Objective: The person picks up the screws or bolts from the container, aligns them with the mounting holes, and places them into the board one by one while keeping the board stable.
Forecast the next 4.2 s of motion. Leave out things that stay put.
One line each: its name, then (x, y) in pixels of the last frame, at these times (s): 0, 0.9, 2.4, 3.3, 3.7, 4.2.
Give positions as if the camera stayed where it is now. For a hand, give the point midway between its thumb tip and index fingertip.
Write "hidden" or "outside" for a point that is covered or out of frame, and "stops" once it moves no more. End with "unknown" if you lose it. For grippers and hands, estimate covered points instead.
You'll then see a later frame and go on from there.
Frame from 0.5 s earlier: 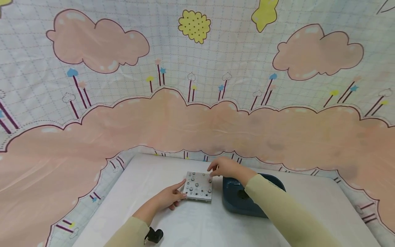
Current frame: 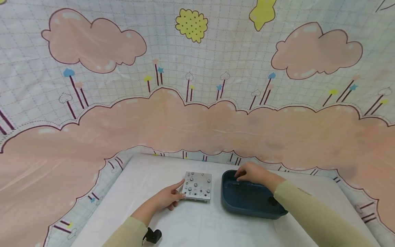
small silver bolt: hidden hidden (237, 181) (212, 181) (202, 186) (201, 189)
right hand: (231, 179) (234, 186) (232, 179) (208, 180) (198, 185) (196, 188)

